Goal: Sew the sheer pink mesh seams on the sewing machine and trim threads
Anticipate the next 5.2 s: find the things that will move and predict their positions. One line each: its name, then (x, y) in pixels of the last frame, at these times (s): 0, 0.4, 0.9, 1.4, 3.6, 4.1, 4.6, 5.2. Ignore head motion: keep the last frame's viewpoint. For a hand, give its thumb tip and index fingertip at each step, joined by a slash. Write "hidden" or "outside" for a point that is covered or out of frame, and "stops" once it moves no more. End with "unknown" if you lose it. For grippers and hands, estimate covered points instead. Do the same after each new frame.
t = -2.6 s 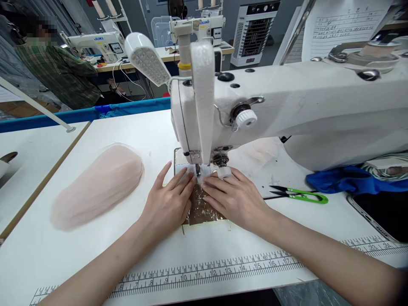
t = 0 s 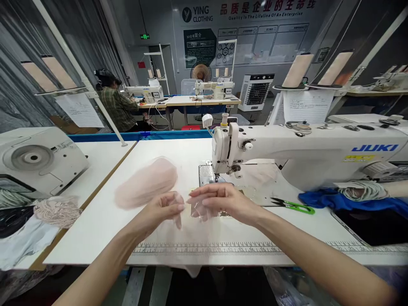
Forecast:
sheer pink mesh piece: (190, 229) (147, 200) (149, 180) (158, 179) stops
sheer pink mesh piece: (260, 176) (260, 176) (260, 176) (260, 176) (265, 199) (188, 277) (209, 248) (199, 230)
left hand: (185, 205)/(182, 210) (141, 168)/(147, 177) (154, 160)/(154, 161) (148, 165)/(150, 156) (265, 222)/(269, 210) (180, 263)/(185, 262) (203, 196)/(206, 192) (186, 188)/(191, 181)
right hand: (203, 200)/(190, 197) (177, 184)/(169, 172) (174, 170)/(166, 158) (175, 163)/(168, 152) (279, 178)/(271, 178) (277, 201)/(264, 197) (223, 252)/(225, 256) outside/(220, 270)

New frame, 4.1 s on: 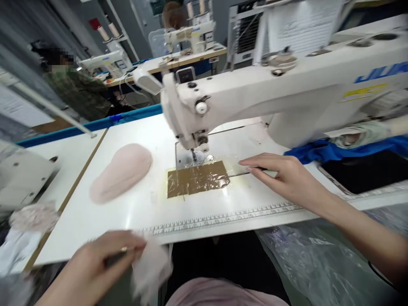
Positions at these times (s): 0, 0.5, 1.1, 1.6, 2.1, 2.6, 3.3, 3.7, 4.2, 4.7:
sheer pink mesh piece: (150, 268) (165, 241) (143, 229) (129, 228) (132, 256) (182, 243) (196, 214) (198, 197) (199, 194) (198, 193)
left hand: (140, 257)/(148, 253) (150, 187)/(159, 180) (105, 189)/(112, 178) (69, 201)/(82, 186) (93, 209)/(104, 193) (159, 232)/(160, 204) (192, 180)/(199, 181) (188, 170)/(192, 173) stops
right hand: (252, 170)/(240, 167) (185, 239)/(189, 241) (202, 290)/(191, 250) (167, 260)/(155, 281) (182, 245)/(178, 203) (175, 227)/(184, 231) (198, 183)/(197, 181) (196, 169)/(194, 169) stops

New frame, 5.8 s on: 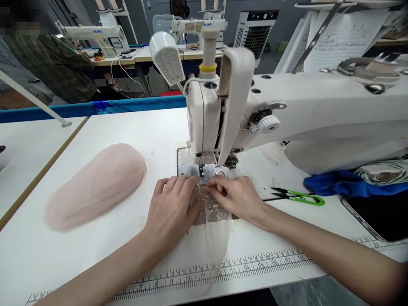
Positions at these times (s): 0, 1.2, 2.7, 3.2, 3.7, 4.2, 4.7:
sheer pink mesh piece: (208, 219) (215, 211) (207, 211) (209, 193) (202, 187) (206, 197) (207, 194)
left hand: (196, 197)/(198, 181) (209, 199)/(208, 184) (208, 248)/(205, 222) (197, 193)/(203, 195) (205, 185)/(187, 201) (203, 212)/(208, 201) (201, 212)/(211, 200)
right hand: (211, 185)/(208, 191) (214, 182)/(211, 178) (224, 216)/(218, 207) (222, 194)/(215, 197) (219, 182)/(210, 184) (220, 197)/(218, 206) (220, 198)/(216, 207)

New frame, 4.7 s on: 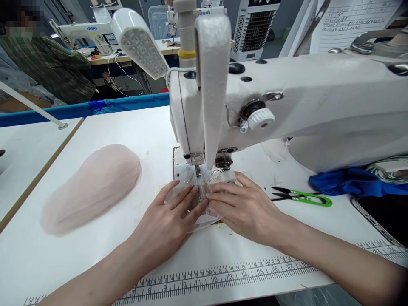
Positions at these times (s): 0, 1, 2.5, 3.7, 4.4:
sheer pink mesh piece: (203, 196) (200, 184) (200, 179) (198, 179) (199, 185)
left hand: (196, 215)/(207, 202) (196, 190)/(204, 184) (195, 194)/(202, 181) (191, 191)/(201, 180) (199, 206)/(191, 180)
right hand: (216, 200)/(212, 209) (208, 184)/(205, 186) (213, 180)/(206, 184) (207, 188)/(203, 181) (215, 185)/(206, 183)

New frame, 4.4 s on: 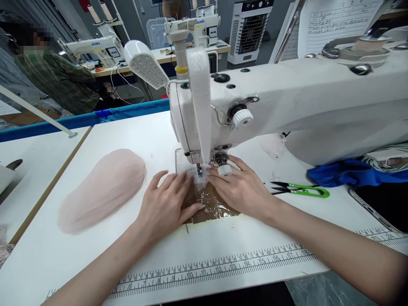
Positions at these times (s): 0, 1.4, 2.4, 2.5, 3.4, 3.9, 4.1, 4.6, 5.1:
sheer pink mesh piece: (200, 183) (205, 196) (206, 196) (205, 193) (204, 192) (205, 193) (205, 192) (205, 190) (204, 187)
left hand: (201, 201)/(193, 178) (203, 201)/(205, 181) (207, 221)/(206, 197) (198, 206)/(202, 201) (198, 202)/(205, 189) (199, 203)/(205, 190) (198, 202)/(205, 190) (198, 200)/(205, 186) (196, 203)/(204, 192)
right hand: (215, 181)/(207, 181) (210, 186)/(208, 178) (212, 195)/(209, 192) (209, 220)/(211, 199) (214, 200)/(208, 200) (214, 202)/(208, 203) (214, 200)/(209, 203) (214, 197)/(208, 200) (214, 196)/(208, 197)

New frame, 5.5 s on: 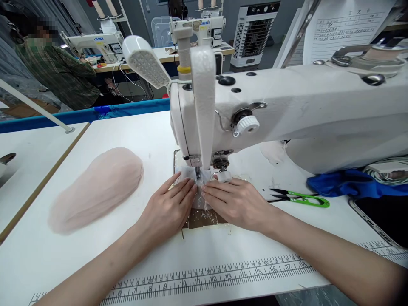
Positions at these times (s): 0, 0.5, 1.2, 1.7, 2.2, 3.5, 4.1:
sheer pink mesh piece: (200, 187) (201, 182) (198, 178) (197, 176) (197, 176) (201, 224) (199, 217)
left hand: (191, 198)/(199, 188) (195, 204)/(201, 192) (197, 201)/(199, 187) (197, 195)/(197, 180) (198, 192)/(197, 177) (190, 199)/(187, 203) (193, 191)/(188, 205)
right hand: (211, 196)/(204, 195) (211, 198)/(204, 197) (206, 195)/(203, 188) (205, 191)/(201, 182) (207, 190)/(203, 181) (206, 198)/(206, 206) (199, 218)/(197, 196)

